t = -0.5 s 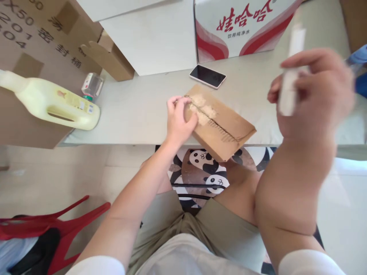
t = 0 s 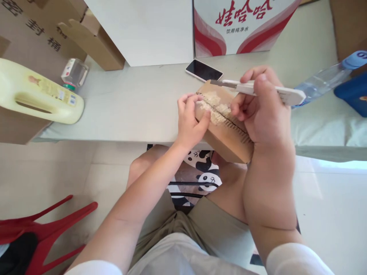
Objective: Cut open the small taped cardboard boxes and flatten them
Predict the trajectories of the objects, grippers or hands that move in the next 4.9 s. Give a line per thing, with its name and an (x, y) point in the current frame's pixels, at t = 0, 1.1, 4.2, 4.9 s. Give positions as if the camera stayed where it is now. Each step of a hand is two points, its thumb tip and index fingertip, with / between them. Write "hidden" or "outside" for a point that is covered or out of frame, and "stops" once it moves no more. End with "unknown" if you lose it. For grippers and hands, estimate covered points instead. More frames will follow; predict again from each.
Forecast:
white utility knife: hidden (230, 96) (227, 108) (222, 123)
small taped cardboard box: (225, 124) (224, 126) (183, 78) (178, 86)
left hand: (212, 113)/(203, 100) (203, 116)/(203, 111) (152, 96)/(160, 100) (159, 120)/(159, 118)
right hand: (254, 72)/(246, 85) (222, 95)/(214, 97) (219, 119)/(218, 102) (214, 103)/(214, 104)

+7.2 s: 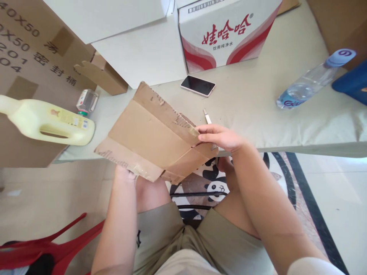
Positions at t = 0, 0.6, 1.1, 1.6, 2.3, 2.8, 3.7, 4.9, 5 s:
small taped cardboard box: (156, 137) (172, 145) (170, 132) (179, 91) (321, 24) outside hidden hidden hidden
left hand: (133, 141)/(139, 143) (145, 144)/(147, 143) (146, 145)/(149, 141) (155, 122)/(165, 119) (181, 139)/(184, 131) (181, 139)/(184, 132) (182, 139)/(185, 132) (116, 131)/(118, 136) (118, 132)/(118, 137)
right hand: (195, 139)/(189, 139) (196, 133)/(189, 117) (202, 119)/(197, 111) (208, 111)/(209, 115) (311, 83)/(310, 91) outside (229, 158)/(229, 154) (104, 106)/(100, 104) unknown

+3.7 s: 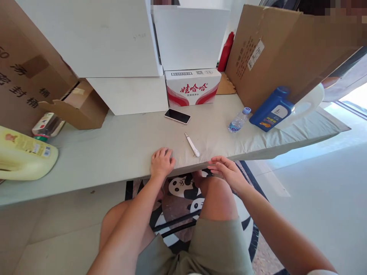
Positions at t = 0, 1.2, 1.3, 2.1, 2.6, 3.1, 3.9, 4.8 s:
small taped cardboard box: (79, 105) (79, 105) (85, 110) (145, 152) (164, 155) (162, 154) (166, 153) (170, 137)
left hand: (171, 158)/(172, 152) (108, 155)/(111, 159) (109, 156)/(111, 160) unknown
right hand: (213, 162)/(211, 161) (91, 132)/(86, 130) unknown

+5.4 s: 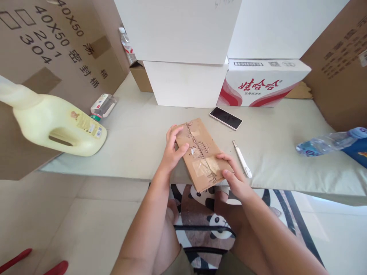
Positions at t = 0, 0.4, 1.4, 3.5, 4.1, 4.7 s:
white utility knife: (242, 160) (242, 160) (255, 154) (264, 168) (230, 145) hidden
small taped cardboard box: (202, 154) (202, 154) (202, 153) (203, 147) (195, 143) (207, 139)
left hand: (188, 145)/(183, 129) (185, 144)/(183, 134) (185, 144)/(183, 135) (181, 135)/(177, 132) (172, 138)/(172, 133) (169, 135)/(178, 133)
right hand: (221, 169)/(215, 159) (232, 157)/(224, 149) (243, 153)/(243, 143) (248, 152)/(249, 153) (221, 162)/(216, 151) (218, 164)/(222, 149)

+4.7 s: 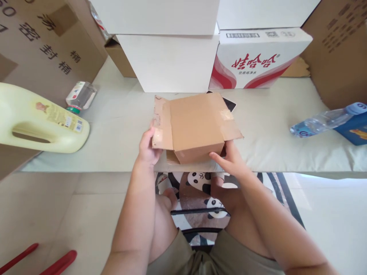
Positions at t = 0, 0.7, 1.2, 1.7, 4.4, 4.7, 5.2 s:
small taped cardboard box: (196, 126) (200, 131) (193, 143) (179, 125) hidden hidden hidden
small taped cardboard box: (120, 58) (120, 58) (120, 58) (120, 58) hidden (121, 57) (113, 116)
left hand: (153, 124)/(164, 122) (164, 133)/(165, 128) unknown
right hand: (209, 152)/(214, 136) (239, 134)/(237, 139) (241, 135)/(236, 141) (224, 140)/(225, 145) unknown

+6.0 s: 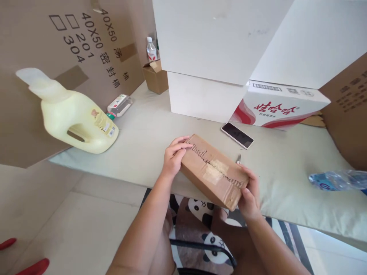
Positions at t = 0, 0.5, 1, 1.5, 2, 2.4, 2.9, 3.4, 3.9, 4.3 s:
white utility knife: hidden (241, 170) (240, 166) (239, 164) (239, 163) (286, 196) (258, 208) (263, 209) (243, 207) (256, 216)
small taped cardboard box: (213, 172) (211, 150) (219, 160) (210, 164) (210, 164) (212, 164) (215, 164) stops
left hand: (185, 148)/(192, 147) (176, 141)/(180, 141) (205, 171)/(199, 182) (196, 150)/(194, 143) (194, 150)/(194, 143) (194, 151)/(194, 143) (198, 153)/(197, 144) (199, 153)/(198, 144) (199, 153)/(198, 144) (201, 155)/(200, 145)
right hand: (243, 186)/(239, 171) (223, 185)/(220, 165) (244, 183)/(237, 168) (238, 169)/(233, 163) (239, 175)/(232, 167) (270, 190)/(273, 185) (247, 199)/(241, 192) (253, 204)/(251, 195) (234, 201)/(234, 205) (247, 209)/(248, 217)

